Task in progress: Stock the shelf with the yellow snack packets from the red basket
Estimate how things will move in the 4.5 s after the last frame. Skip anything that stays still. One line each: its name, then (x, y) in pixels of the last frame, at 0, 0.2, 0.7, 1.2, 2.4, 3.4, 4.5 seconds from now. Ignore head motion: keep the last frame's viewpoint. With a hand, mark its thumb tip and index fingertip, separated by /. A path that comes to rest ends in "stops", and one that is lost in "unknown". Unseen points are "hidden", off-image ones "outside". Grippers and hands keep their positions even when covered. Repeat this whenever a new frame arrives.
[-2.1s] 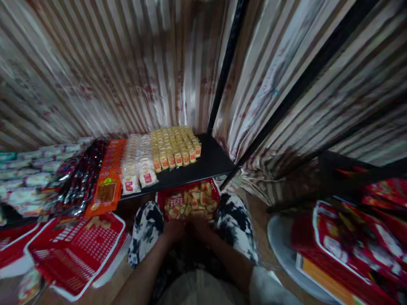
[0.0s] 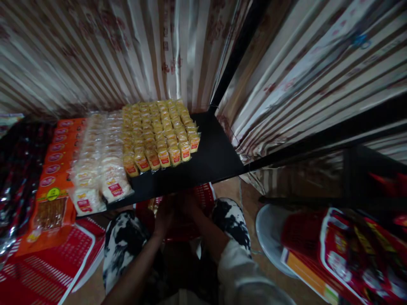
yellow snack packet: hidden hidden hidden (183, 209) (205, 102) (196, 107) (188, 108)

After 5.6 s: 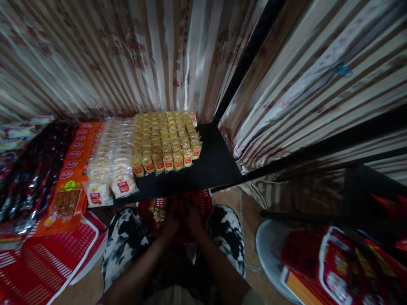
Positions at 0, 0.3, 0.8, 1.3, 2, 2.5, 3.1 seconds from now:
yellow snack packet: hidden (186, 205) (198, 210) (206, 199) (216, 170) (227, 149) (205, 119)
right hand: (183, 208)/(181, 203) (186, 207)/(185, 202) (209, 209)/(200, 200) (217, 193)/(211, 194) (223, 171)/(220, 165) (229, 154)/(228, 153) (206, 126)/(207, 124)

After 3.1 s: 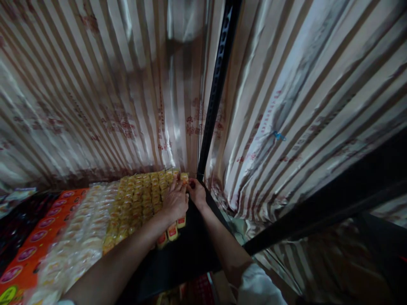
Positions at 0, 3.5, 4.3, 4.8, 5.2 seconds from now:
yellow snack packet: hidden hidden outside (206, 213) (188, 186)
left hand: (188, 194)/(188, 185) outside outside (194, 233)/(199, 216) (188, 203)/(190, 190)
right hand: (187, 185)/(187, 183) outside outside (206, 217)/(204, 207) (190, 191)/(188, 185)

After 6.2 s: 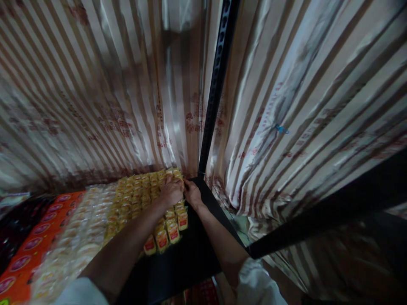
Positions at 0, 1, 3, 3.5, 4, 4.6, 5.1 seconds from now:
yellow snack packet: hidden hidden hidden (199, 276) (197, 195) (184, 190) (183, 191)
left hand: (182, 186)/(184, 187) (202, 230)/(210, 220) unknown
right hand: (183, 188)/(182, 180) (197, 216)/(196, 203) outside (211, 298)/(205, 274) (203, 200)/(201, 190) (186, 192)/(184, 186) (185, 193)/(184, 184)

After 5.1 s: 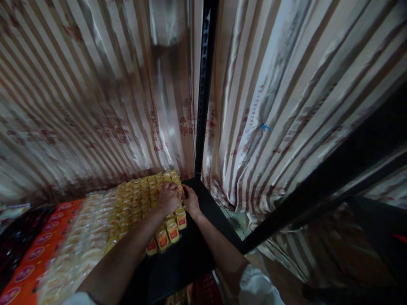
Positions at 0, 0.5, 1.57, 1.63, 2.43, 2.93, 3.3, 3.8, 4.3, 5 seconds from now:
yellow snack packet: hidden hidden hidden hidden hidden outside (192, 297) (200, 212) (183, 195) (181, 194)
right hand: (182, 194)/(181, 185) (183, 195)/(183, 186) outside outside outside outside outside/(194, 293) (201, 218)/(202, 205) (186, 201)/(186, 192) (185, 200)/(181, 191)

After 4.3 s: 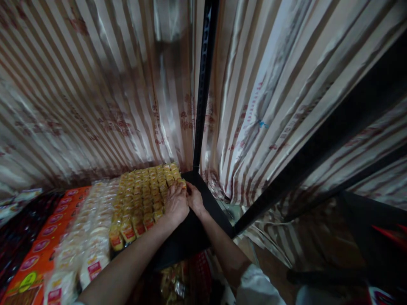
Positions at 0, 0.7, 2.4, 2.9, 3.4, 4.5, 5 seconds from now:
yellow snack packet: hidden hidden hidden hidden (166, 296) (191, 236) (189, 195)
left hand: (185, 198)/(187, 189) (186, 188)/(187, 189) (171, 302)/(171, 285) outside/(157, 287) outside/(160, 298) (190, 238)/(192, 236) (190, 216)/(194, 203)
right hand: (184, 191)/(184, 182) (183, 190)/(180, 182) outside (176, 301)/(169, 289) outside/(173, 284) (200, 242)/(196, 227) (193, 201)/(192, 196)

